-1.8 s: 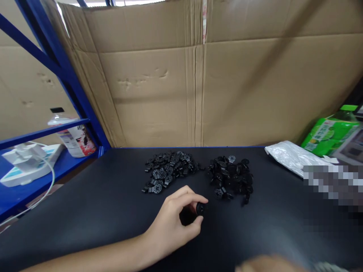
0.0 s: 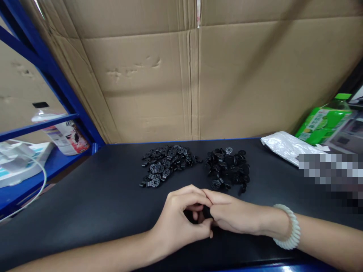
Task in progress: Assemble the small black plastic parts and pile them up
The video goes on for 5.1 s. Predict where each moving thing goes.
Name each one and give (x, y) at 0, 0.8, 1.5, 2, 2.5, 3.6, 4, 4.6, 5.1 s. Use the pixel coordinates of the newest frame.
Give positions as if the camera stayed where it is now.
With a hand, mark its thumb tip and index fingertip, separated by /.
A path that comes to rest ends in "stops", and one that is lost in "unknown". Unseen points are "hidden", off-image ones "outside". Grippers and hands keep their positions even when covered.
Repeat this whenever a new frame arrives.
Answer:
small black plastic part: (197, 160) (197, 160) (197, 160) (199, 158) (200, 156) (206, 200) (208, 203) (214, 209) (212, 209)
left hand: (206, 222)/(215, 213) (201, 198)/(206, 187) (199, 209)/(211, 197) (201, 159)/(203, 153) (202, 160)/(203, 154) (204, 201)/(213, 189) (210, 210)/(211, 196) (218, 219)/(227, 207) (212, 216)/(222, 209)
right hand: (211, 221)/(197, 212) (207, 215)/(194, 201) (233, 158)/(226, 147) (245, 146)/(238, 144) (249, 145)/(240, 144) (209, 192)/(207, 206) (210, 199)/(209, 203) (219, 225)/(202, 207) (220, 220)/(203, 205)

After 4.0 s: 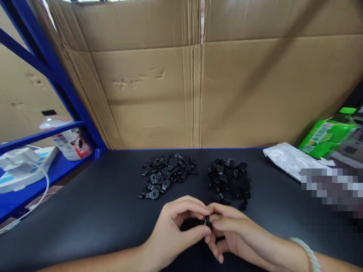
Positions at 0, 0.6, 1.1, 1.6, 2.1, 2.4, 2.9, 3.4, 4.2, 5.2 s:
small black plastic part: (208, 222) (216, 227) (215, 227) (214, 214) hidden hidden hidden hidden hidden hidden
small black plastic part: hidden hidden hidden hidden hidden (183, 179) (191, 192) (203, 212) (209, 238) hidden
left hand: (209, 231)/(212, 216) (217, 241)/(227, 230) (212, 236)/(222, 230) (198, 210)/(206, 202) (196, 221)/(196, 191) (197, 220)/(198, 195) (193, 205)/(194, 193) (200, 217)/(209, 208) (220, 250)/(223, 239) (200, 213)/(195, 182)
right hand: (210, 219)/(209, 223) (219, 249)/(202, 227) (219, 243)/(203, 225) (223, 233)/(203, 204) (229, 220)/(206, 201) (227, 230)/(204, 227) (223, 250)/(205, 254) (211, 223)/(206, 218) (215, 246)/(199, 237) (223, 207)/(210, 187)

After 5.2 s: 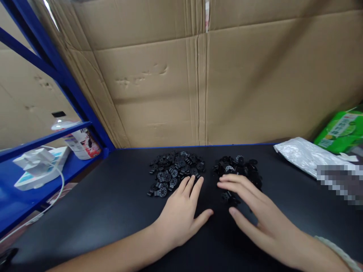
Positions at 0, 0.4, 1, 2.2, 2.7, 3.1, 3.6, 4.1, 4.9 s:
small black plastic part: (195, 173) (200, 193) (189, 189) (224, 229) (226, 237) (225, 245) (227, 236) hidden hidden
left hand: (209, 211)/(203, 180) (199, 199)/(203, 190) (193, 198)/(195, 183) (231, 247)/(236, 225) (233, 248)/(244, 233) (235, 250)/(239, 249) (221, 232)/(231, 228) (199, 195)/(211, 189) (201, 187)/(206, 185)
right hand: (234, 206)/(219, 186) (237, 245)/(214, 245) (233, 245)/(214, 250) (228, 249)/(210, 219) (229, 251)/(213, 233) (236, 253)/(209, 240) (230, 250)/(214, 233) (241, 178)/(235, 166) (229, 194)/(216, 178)

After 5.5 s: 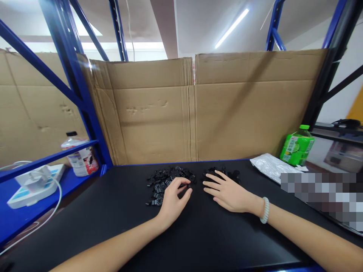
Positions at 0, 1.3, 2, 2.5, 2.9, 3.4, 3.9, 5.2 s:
small black plastic part: (186, 187) (210, 214) (208, 213) (208, 193) hidden hidden hidden hidden
small black plastic part: hidden (195, 181) (195, 181) (195, 181) (195, 181) (195, 181) (205, 206) (210, 226)
left hand: (189, 189)/(191, 185) (212, 219)/(216, 213) (208, 216)/(215, 214) (203, 199)/(202, 192) (210, 214)/(208, 197) (212, 220)/(206, 195) (206, 226)/(208, 217) (214, 232)/(216, 222)
right hand: (215, 199)/(203, 191) (211, 223)/(198, 211) (211, 221)/(199, 211) (211, 203)/(208, 190) (224, 177)/(221, 166) (223, 189)/(216, 184) (212, 207)/(204, 196) (214, 234)/(203, 221)

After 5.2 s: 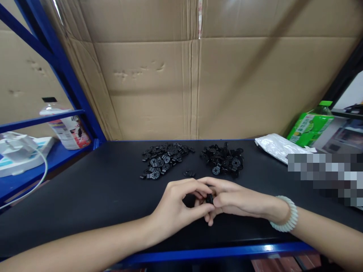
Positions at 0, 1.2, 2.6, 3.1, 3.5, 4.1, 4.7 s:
small black plastic part: (189, 174) (188, 173) (207, 188) (208, 191) (208, 190) (209, 189) (204, 182)
left hand: (212, 206)/(214, 197) (188, 177)/(192, 165) (211, 196)/(214, 185) (212, 199)/(213, 187) (210, 198)/(213, 189) (212, 198)/(214, 188) (203, 187)/(210, 179)
right hand: (212, 209)/(200, 194) (228, 166)/(218, 146) (206, 193)/(198, 191) (207, 192)/(195, 192) (207, 196)/(199, 193) (202, 193)/(199, 192) (202, 186)/(197, 191)

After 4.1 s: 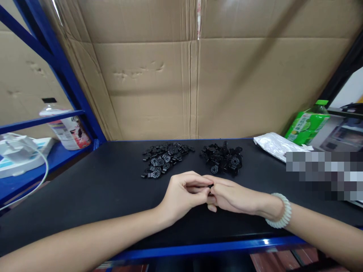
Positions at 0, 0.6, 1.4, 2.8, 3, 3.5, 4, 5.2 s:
small black plastic part: (209, 187) (204, 180) (209, 186) hidden hidden hidden hidden hidden
small black plastic part: (154, 174) (154, 174) (154, 174) (154, 174) (154, 174) (152, 175) (202, 186) (206, 182)
left hand: (212, 195)/(214, 185) (203, 185)/(210, 177) (208, 193)/(215, 181) (202, 183)/(203, 175) (203, 199)/(213, 188) (158, 179)/(159, 169) (205, 193)/(207, 181) (196, 182)/(201, 178)
right hand: (202, 191)/(199, 190) (202, 183)/(198, 189) (206, 194)/(196, 191) (224, 161)/(218, 146) (225, 160)/(217, 144) (209, 189)/(198, 188) (207, 189)/(194, 182) (213, 195)/(198, 175)

